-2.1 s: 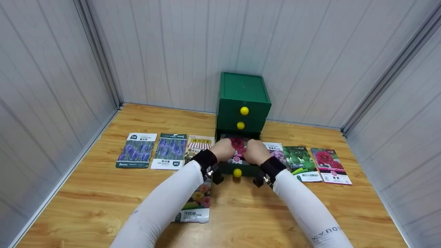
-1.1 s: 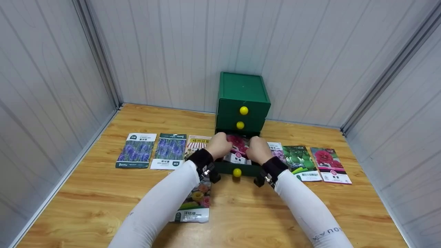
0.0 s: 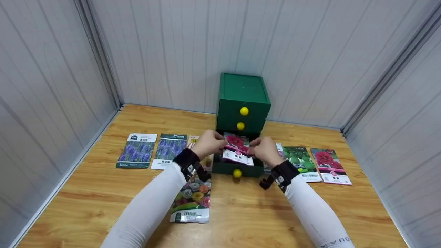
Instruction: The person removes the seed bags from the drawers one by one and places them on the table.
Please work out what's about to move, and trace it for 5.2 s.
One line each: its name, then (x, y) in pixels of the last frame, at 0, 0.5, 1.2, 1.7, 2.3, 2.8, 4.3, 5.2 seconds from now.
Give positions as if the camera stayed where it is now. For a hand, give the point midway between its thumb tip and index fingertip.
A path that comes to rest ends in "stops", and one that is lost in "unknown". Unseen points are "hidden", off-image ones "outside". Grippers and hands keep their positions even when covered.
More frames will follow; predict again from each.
red flower seed packet: (237, 149) (236, 151) (233, 155) (231, 158) (230, 164) (227, 171) (223, 190) (221, 196)
left hand: (225, 142) (222, 143) (218, 149) (216, 152) (212, 158) (209, 165) (204, 181) (204, 186)
right hand: (246, 146) (246, 149) (244, 152) (242, 155) (241, 160) (239, 166) (236, 183) (233, 191)

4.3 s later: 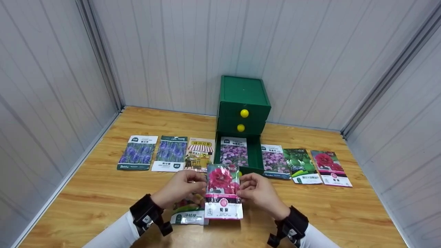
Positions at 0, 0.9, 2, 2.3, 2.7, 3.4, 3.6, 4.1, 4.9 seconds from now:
red flower seed packet: (223, 192) (221, 198) (221, 203) (225, 202) stops
left hand: (204, 182) (204, 188) (205, 192) (209, 191) (212, 191) (211, 191) (209, 190) (213, 175) (230, 146)
right hand: (236, 185) (233, 192) (232, 197) (236, 196) (239, 196) (240, 196) (243, 193) (251, 171) (251, 148)

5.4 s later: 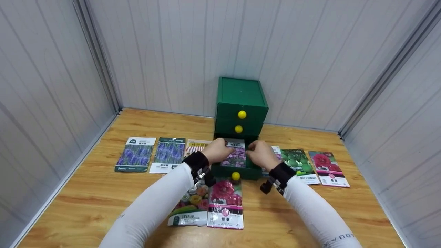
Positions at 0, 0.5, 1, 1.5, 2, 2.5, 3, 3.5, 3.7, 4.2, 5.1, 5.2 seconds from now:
left hand: (230, 149) (231, 152) (233, 154) (234, 154) (236, 153) (234, 147) (228, 147) (225, 143) (224, 144) (222, 146) stops

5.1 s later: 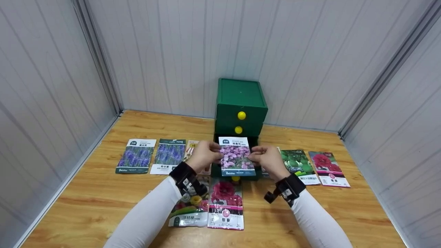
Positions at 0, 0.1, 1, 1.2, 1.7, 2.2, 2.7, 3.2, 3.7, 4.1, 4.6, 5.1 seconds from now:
pink-purple flower seed packet: (236, 156) (236, 156) (240, 169) (242, 174) (250, 187) (252, 196) (256, 204) (259, 205) (261, 206) stops
left hand: (220, 150) (221, 150) (223, 162) (226, 167) (233, 180) (234, 188) (237, 196) (241, 198) (240, 197) (240, 198) (237, 196) (221, 162)
right hand: (248, 151) (248, 152) (253, 166) (255, 172) (263, 184) (264, 192) (269, 200) (271, 200) (273, 201) (272, 201) (273, 198) (259, 189)

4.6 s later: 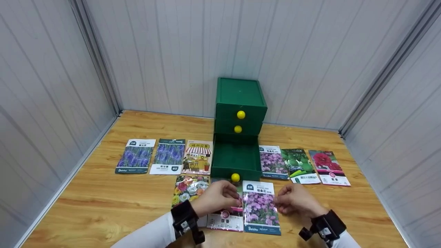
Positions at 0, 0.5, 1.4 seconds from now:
left hand: (236, 196) (221, 162) (220, 113)
right hand: (273, 198) (259, 188) (233, 179)

